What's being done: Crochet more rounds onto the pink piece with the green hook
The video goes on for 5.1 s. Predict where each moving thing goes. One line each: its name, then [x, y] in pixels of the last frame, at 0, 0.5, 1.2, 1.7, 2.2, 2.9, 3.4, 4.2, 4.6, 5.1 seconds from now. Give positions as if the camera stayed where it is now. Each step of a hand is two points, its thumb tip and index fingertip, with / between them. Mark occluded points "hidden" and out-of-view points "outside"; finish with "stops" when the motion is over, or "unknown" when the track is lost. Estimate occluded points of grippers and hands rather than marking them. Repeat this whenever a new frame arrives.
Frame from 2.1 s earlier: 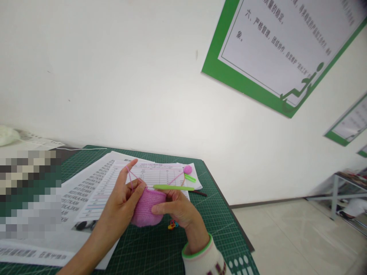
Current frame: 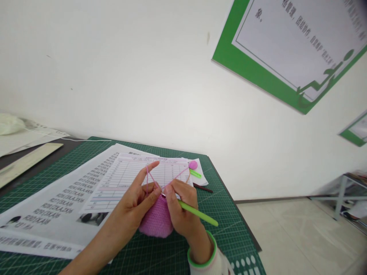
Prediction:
pink crochet piece: [156, 218] [164, 213] [163, 217] [164, 219] [163, 217] [164, 218] [165, 214] [162, 223] [161, 208] [161, 211]
green crochet hook: [192, 210] [197, 208] [196, 214] [200, 210] [196, 210] [195, 204] [199, 206] [206, 217] [185, 227] [188, 233]
left hand: [164, 185]/[158, 164] [168, 192]/[161, 163] [171, 198]/[163, 165] [166, 195]/[161, 167] [164, 193]/[160, 168] [166, 194]/[162, 167] [166, 192]/[161, 167] [167, 197]/[163, 171] [166, 199]/[161, 169] [167, 191]/[162, 170]
right hand: [166, 188]/[174, 206] [174, 187]/[178, 204] [173, 190]/[174, 203] [178, 189]/[176, 206] [170, 192]/[171, 203] [170, 190]/[170, 201] [177, 186]/[179, 206] [176, 199]/[177, 220] [166, 192]/[167, 208] [172, 204]/[167, 207]

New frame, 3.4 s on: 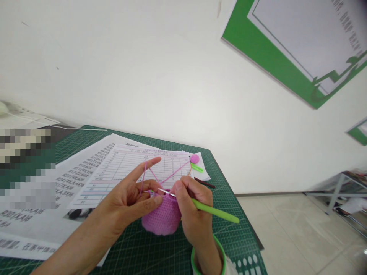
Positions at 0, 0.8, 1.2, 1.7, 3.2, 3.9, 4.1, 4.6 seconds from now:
pink crochet piece: [162, 215] [159, 225] [158, 206] [158, 211] [161, 218] [161, 220] [161, 215] [160, 232]
green crochet hook: [202, 207] [211, 221] [186, 229] [190, 240] [193, 241] [199, 227] [192, 245] [204, 232]
left hand: [164, 190]/[159, 160] [165, 195]/[161, 165] [164, 196]/[159, 163] [166, 189]/[160, 164] [175, 198]/[162, 165] [175, 199]/[163, 161] [175, 197]/[164, 162] [170, 204]/[173, 176]
right hand: [177, 183]/[179, 205] [176, 199]/[176, 222] [164, 189]/[165, 206] [171, 206]/[165, 207] [171, 191]/[173, 217] [176, 189]/[179, 212] [176, 190]/[174, 212] [178, 200]/[185, 223]

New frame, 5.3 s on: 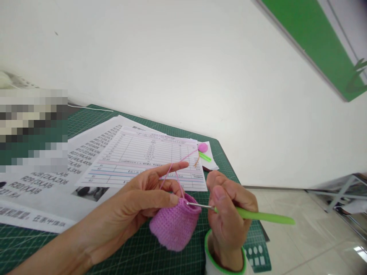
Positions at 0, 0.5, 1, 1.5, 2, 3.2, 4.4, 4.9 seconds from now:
pink crochet piece: [175, 224] [172, 219] [174, 215] [184, 195] [184, 193] [178, 204] [170, 197] [170, 203]
green crochet hook: [244, 214] [216, 231] [222, 227] [225, 229] [220, 186] [208, 181] [201, 164] [204, 167]
left hand: [181, 196]/[183, 165] [188, 194]/[184, 159] [186, 188]/[176, 148] [180, 180]/[182, 166] [178, 174]/[179, 162] [174, 175]/[166, 199] [167, 163]/[164, 181] [174, 164]/[172, 180]
right hand: [215, 186]/[225, 215] [195, 188]/[195, 207] [196, 190]/[185, 199] [203, 186]/[195, 190] [203, 162]/[194, 183] [192, 196]/[192, 193] [191, 206]/[178, 184] [198, 233]/[184, 209]

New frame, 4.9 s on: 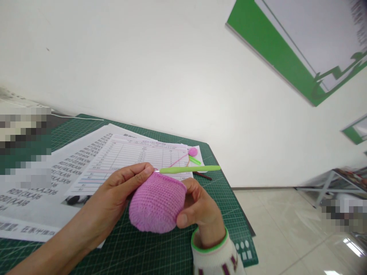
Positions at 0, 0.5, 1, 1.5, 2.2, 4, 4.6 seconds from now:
pink crochet piece: [157, 203] [154, 190] [152, 197] [151, 198] [153, 197] [156, 206] [156, 208]
green crochet hook: [188, 170] [176, 151] [181, 158] [183, 160] [186, 167] [192, 184] [192, 185]
left hand: [160, 168]/[159, 182] [147, 161]/[152, 172] [153, 162]/[156, 176] [157, 164]/[155, 177] [156, 166]/[155, 182] [162, 179]/[153, 202] [164, 177]/[157, 200]
right hand: [180, 226]/[170, 208] [179, 189]/[173, 176] [170, 218]/[161, 196] [170, 223]/[160, 197] [170, 197]/[165, 177] [159, 211]/[147, 195] [157, 249]/[147, 200]

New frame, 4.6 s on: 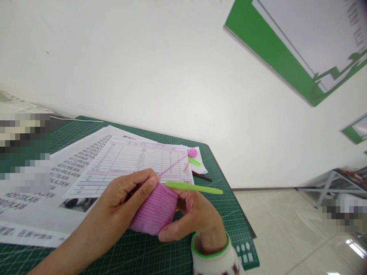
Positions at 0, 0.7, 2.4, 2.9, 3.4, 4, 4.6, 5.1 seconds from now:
pink crochet piece: [155, 211] [156, 210] [166, 212] [159, 211] [160, 209] [160, 211] [159, 214] [158, 216]
green crochet hook: [192, 187] [191, 186] [203, 204] [197, 216] [195, 207] [199, 213] [206, 206] [210, 211]
left hand: [163, 179]/[155, 203] [160, 179]/[151, 204] [172, 190]/[156, 144] unknown
right hand: [155, 252]/[145, 203] [159, 240]/[153, 206] [171, 188]/[175, 199] [170, 188]/[171, 203] [166, 188]/[169, 196] [172, 184]/[172, 201] [182, 188]/[164, 202] [176, 194]/[168, 209]

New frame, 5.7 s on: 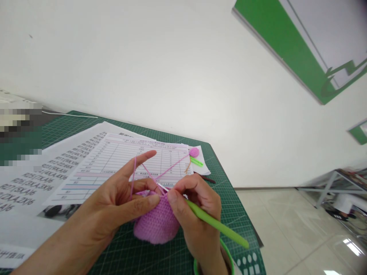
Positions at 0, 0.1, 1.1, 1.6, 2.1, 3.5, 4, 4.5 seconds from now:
pink crochet piece: [157, 222] [157, 224] [158, 234] [156, 240] [151, 197] [159, 232] [160, 227] [160, 227]
green crochet hook: [205, 217] [206, 216] [217, 226] [219, 228] [186, 243] [217, 241] [196, 243] [203, 228]
left hand: [160, 187]/[151, 154] [161, 188]/[152, 156] [162, 195]/[157, 160] [165, 203]/[157, 164] [167, 202]/[147, 154] [166, 206]/[162, 165] [171, 206]/[159, 162] unknown
right hand: [168, 194]/[172, 201] [168, 196]/[173, 204] [186, 197]/[169, 213] [184, 207]/[167, 224] [168, 190]/[166, 210] [185, 207]/[177, 224] [179, 200]/[180, 233] [184, 196]/[181, 217]

